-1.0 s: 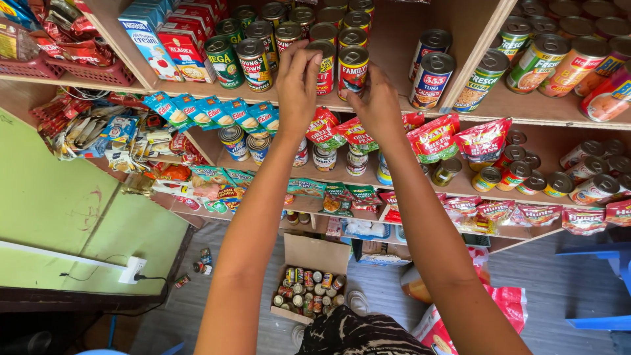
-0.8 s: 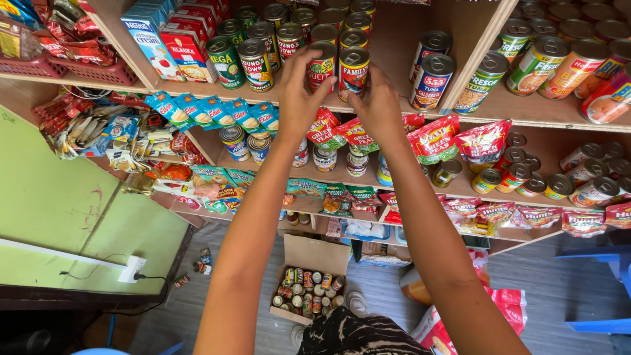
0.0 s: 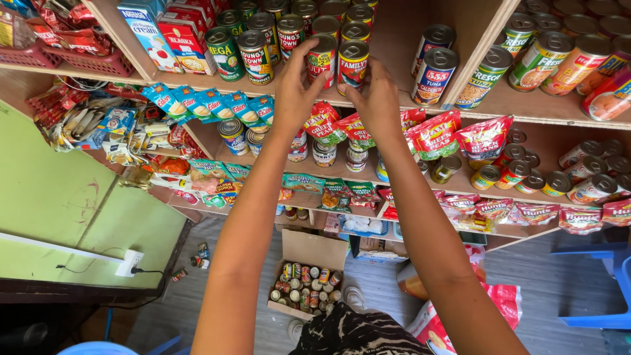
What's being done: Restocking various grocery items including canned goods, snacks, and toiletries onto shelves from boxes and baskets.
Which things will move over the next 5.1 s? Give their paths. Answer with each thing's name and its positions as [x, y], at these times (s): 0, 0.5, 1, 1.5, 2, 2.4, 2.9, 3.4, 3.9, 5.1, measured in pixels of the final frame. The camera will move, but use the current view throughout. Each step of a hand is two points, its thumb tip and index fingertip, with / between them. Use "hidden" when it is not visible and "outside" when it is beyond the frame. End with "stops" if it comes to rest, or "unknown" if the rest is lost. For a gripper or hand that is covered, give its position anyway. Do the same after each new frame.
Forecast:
red sardine can with green-marked label: [321, 61] [319, 89] hidden hidden hidden hidden hidden hidden hidden hidden
orange Argentina can: hidden hidden hidden [332, 278] [332, 278] [330, 278] [315, 303] [309, 301] [311, 301] [294, 295]
yellow and blue Argentina can: hidden hidden hidden [316, 271] [316, 271] [316, 271] [316, 271] [323, 274] [322, 281] [327, 289]
left hand: [329, 74]/[316, 40] [325, 130]/[300, 101] [296, 294]/[297, 296] [316, 303]/[315, 303] [324, 302]/[322, 302] [320, 299]/[319, 300] [310, 298]/[306, 305] [306, 297]/[301, 301] [310, 298]/[305, 298] [273, 274]/[295, 273]
right hand: [341, 88]/[362, 60] [339, 140]/[361, 110] [318, 291]/[316, 288] [323, 298]/[324, 298] [333, 278]/[328, 272] [334, 281]/[332, 273] [318, 306]/[317, 297] [321, 279]/[327, 276] [322, 285]/[325, 284] [326, 291]/[329, 268]

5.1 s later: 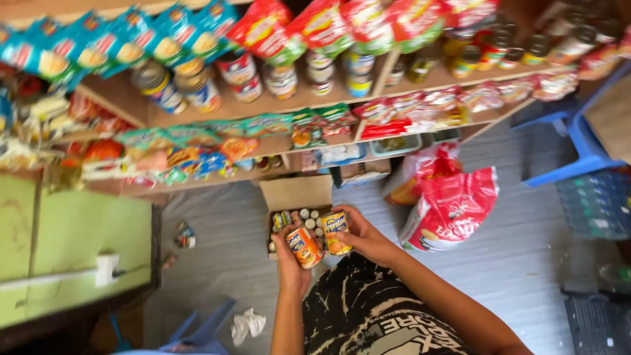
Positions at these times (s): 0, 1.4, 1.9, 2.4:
orange Argentina can: [304, 248] [559, 44] outside outside
yellow and blue Argentina can: [336, 233] outside outside outside
left hand: [277, 235]/[298, 227] [586, 61]/[565, 10] outside outside
right hand: [337, 235]/[332, 212] outside outside outside

